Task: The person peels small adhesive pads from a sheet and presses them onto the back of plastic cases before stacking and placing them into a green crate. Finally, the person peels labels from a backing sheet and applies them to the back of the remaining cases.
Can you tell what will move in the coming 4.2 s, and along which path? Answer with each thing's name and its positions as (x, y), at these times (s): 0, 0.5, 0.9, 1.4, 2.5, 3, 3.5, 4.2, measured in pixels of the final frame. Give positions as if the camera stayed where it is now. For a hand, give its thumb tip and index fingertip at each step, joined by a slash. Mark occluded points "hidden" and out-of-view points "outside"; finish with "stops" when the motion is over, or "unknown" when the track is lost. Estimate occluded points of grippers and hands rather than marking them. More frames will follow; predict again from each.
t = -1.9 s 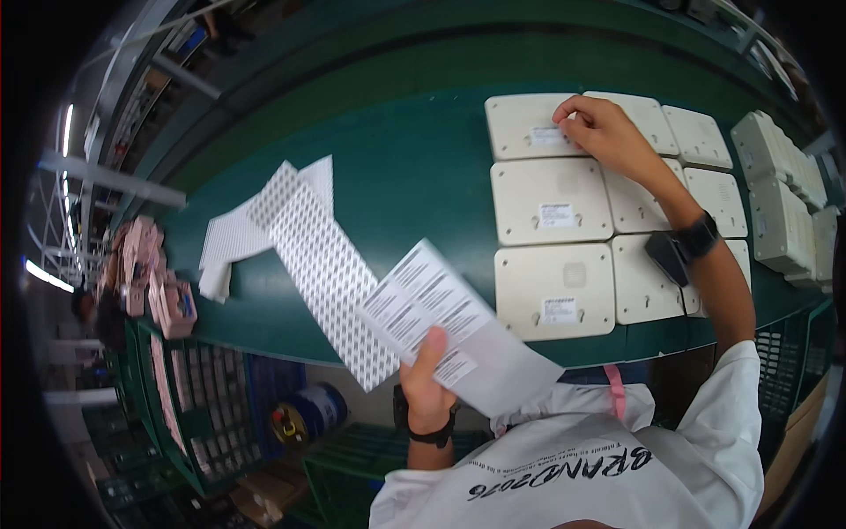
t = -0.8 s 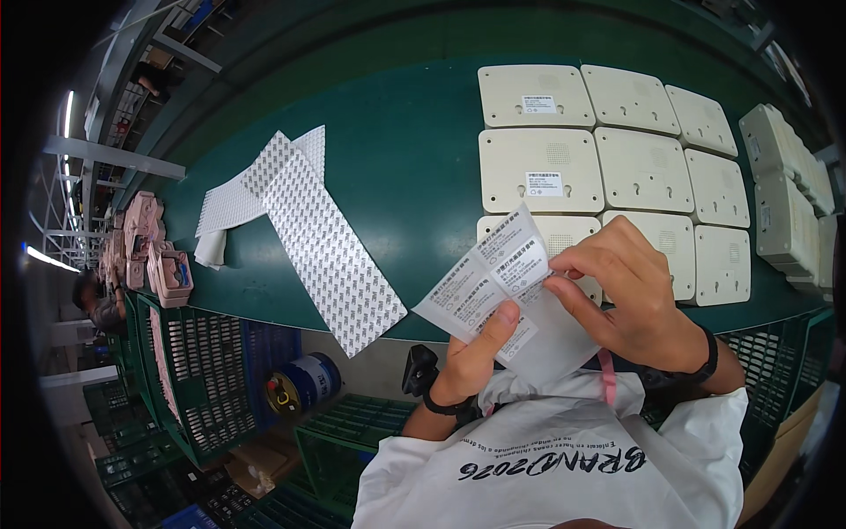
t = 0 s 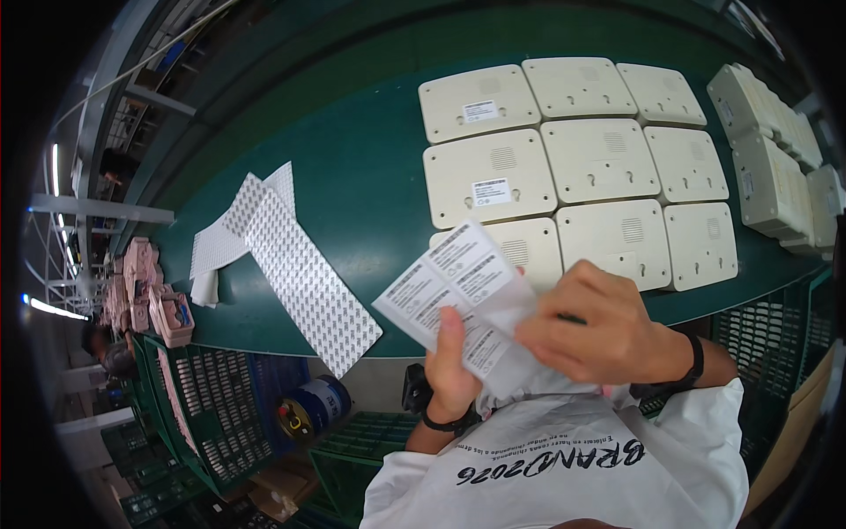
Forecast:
label backing sheet: (473, 311) (434, 317) (432, 325) (431, 325) (412, 346) (511, 299) (507, 305) (538, 287)
white printed label: (556, 168) (590, 86) (585, 91) stops
white printed label: (471, 336) (376, 321) (375, 332) (375, 332) (393, 359) (522, 327) (519, 332) (540, 307)
white printed label: (486, 353) (397, 331) (397, 341) (397, 341) (415, 375) (535, 352) (538, 345) (543, 336)
left hand: (446, 311)/(475, 262) (351, 313)/(356, 282) (350, 321)/(358, 291) (350, 320)/(357, 290) (365, 335)/(362, 298) (508, 307)/(522, 274) (491, 317)/(507, 276) (521, 300)/(530, 290)
right hand: (549, 321)/(543, 313) (591, 84)/(602, 88) (586, 89)/(594, 73) (585, 90)/(591, 75) (596, 81)/(598, 74) (561, 323)/(557, 302) (539, 324)/(541, 306) (556, 305)/(561, 293)

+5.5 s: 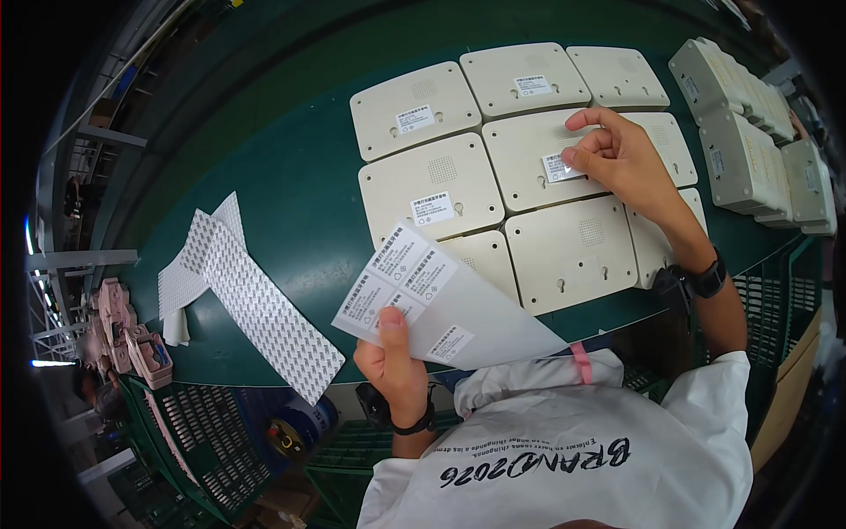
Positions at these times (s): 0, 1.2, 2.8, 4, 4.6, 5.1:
white printed label: (451, 344) (452, 345) (593, 273) (580, 268) stops
right hand: (569, 156)/(569, 130) (563, 163)/(564, 143) (604, 261)/(610, 256) (589, 254)/(596, 220) (587, 256)/(594, 225) (588, 256)/(593, 227)

